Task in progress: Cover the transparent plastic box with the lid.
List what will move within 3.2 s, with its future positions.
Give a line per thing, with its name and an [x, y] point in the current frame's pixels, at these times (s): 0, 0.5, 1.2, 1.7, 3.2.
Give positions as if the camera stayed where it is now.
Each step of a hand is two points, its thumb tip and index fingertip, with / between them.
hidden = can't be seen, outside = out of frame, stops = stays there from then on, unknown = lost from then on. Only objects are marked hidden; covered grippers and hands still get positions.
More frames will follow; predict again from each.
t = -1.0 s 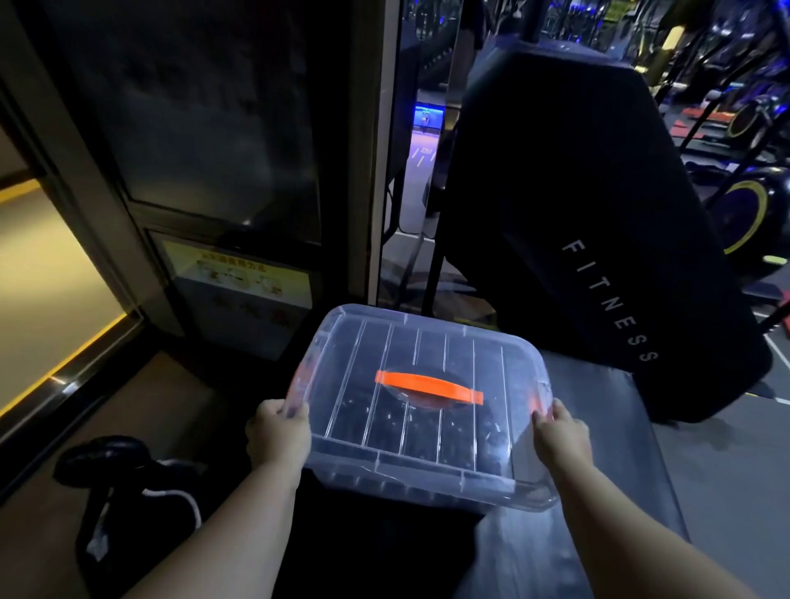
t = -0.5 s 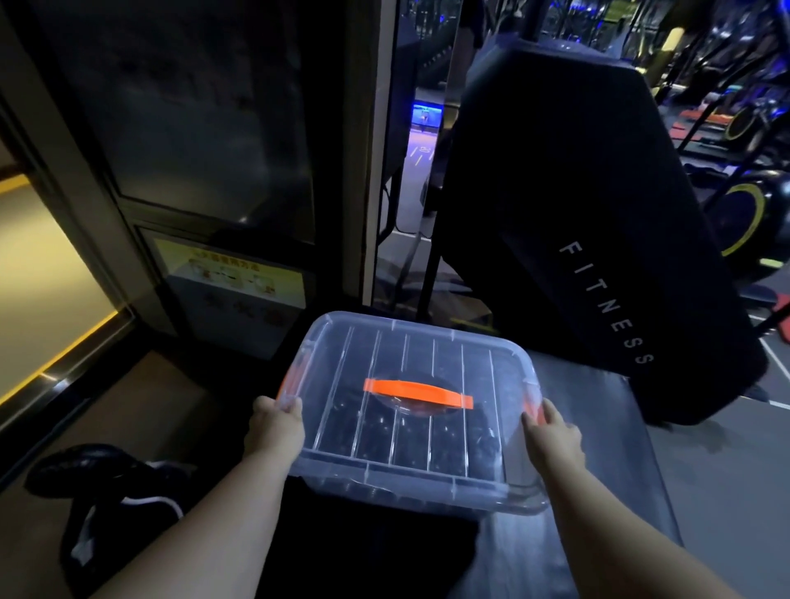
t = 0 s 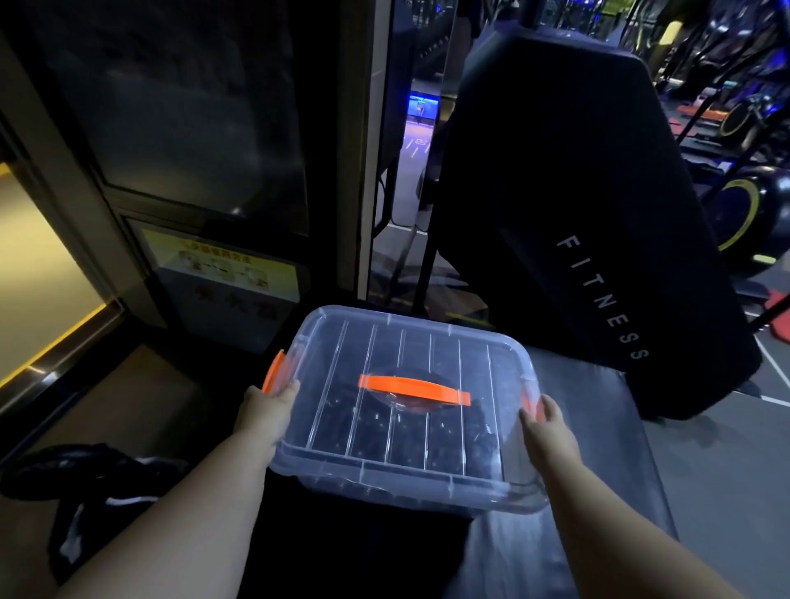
clear plastic lid with orange handle: [409, 400] [411, 402] [410, 399] [410, 399] [531, 404]
transparent plastic box with orange latches: [405, 435] [406, 436] [407, 435] [407, 435] [522, 440]
left hand: [294, 379]/[268, 394] [290, 380]/[277, 387] [291, 380]/[278, 388] [290, 378]/[277, 387] [419, 371]/[402, 377]
right hand: [524, 410]/[542, 395] [523, 411]/[540, 398] [524, 411]/[542, 423] [528, 410]/[541, 418] [651, 434]/[662, 444]

